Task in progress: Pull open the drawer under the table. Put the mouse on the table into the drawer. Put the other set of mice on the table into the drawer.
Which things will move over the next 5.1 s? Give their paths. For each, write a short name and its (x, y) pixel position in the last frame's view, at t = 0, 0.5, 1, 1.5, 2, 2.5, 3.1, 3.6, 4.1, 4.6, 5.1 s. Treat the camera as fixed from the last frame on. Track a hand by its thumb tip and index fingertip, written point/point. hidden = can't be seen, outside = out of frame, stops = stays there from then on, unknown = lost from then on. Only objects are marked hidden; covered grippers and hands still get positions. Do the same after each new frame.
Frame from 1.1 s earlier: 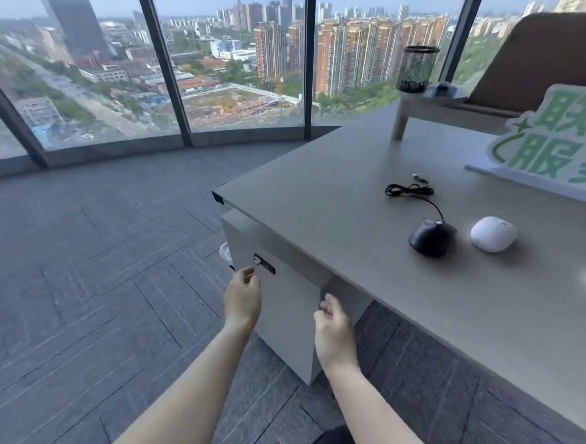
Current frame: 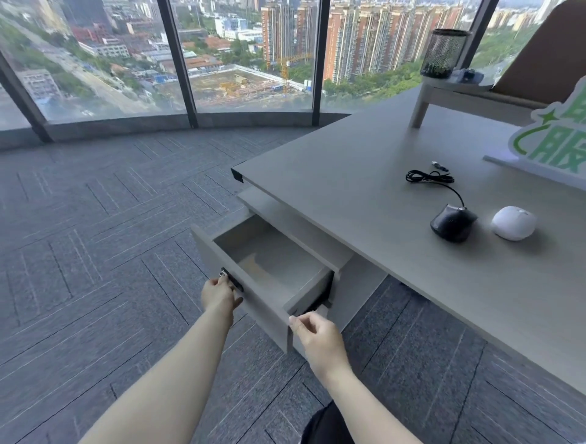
grey cabinet drawer: (266, 273) (232, 303) (238, 293) stops
black wired mouse: (453, 223) (453, 223) (453, 223) (473, 221) (456, 182) (281, 102) (232, 252) (250, 282) (247, 299) stops
white wireless mouse: (514, 222) (514, 222) (514, 222) (517, 223) (511, 218) (370, 173) (274, 267) (280, 276) (287, 286) stops
left hand: (225, 278)/(226, 278) (140, 338)/(151, 335) (234, 255)/(227, 237) (480, 230)/(465, 198) (461, 195)/(444, 168) (295, 119)/(270, 80) (241, 260)/(229, 245) (250, 272)/(238, 267) (419, 214)/(425, 204) outside outside
right hand: (289, 316)/(290, 332) (186, 420)/(202, 425) (353, 295)/(342, 291) (514, 228)/(524, 206) (503, 223)/(501, 213) (359, 178)/(359, 146) (277, 270)/(274, 260) (280, 274)/(277, 255) (473, 220)/(455, 209) outside outside

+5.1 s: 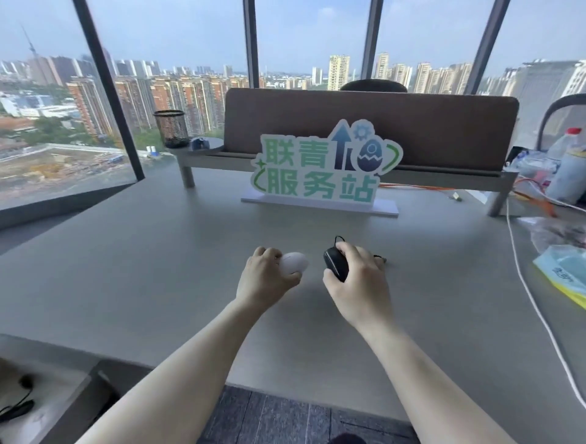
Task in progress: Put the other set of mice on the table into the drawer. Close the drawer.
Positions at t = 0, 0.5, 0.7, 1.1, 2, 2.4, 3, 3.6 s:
grey cabinet drawer: (41, 398) (41, 398) (41, 398) (41, 398) (41, 398) outside outside (6, 393)
pale pink wireless mouse: (291, 264) outside outside outside outside stops
larger black wired mouse: (337, 263) outside outside outside outside stops
left hand: (298, 272)/(282, 257) outside outside outside outside outside outside (11, 404)/(20, 385)
right hand: (329, 270)/(337, 245) outside outside outside outside outside outside (60, 418)/(123, 373)

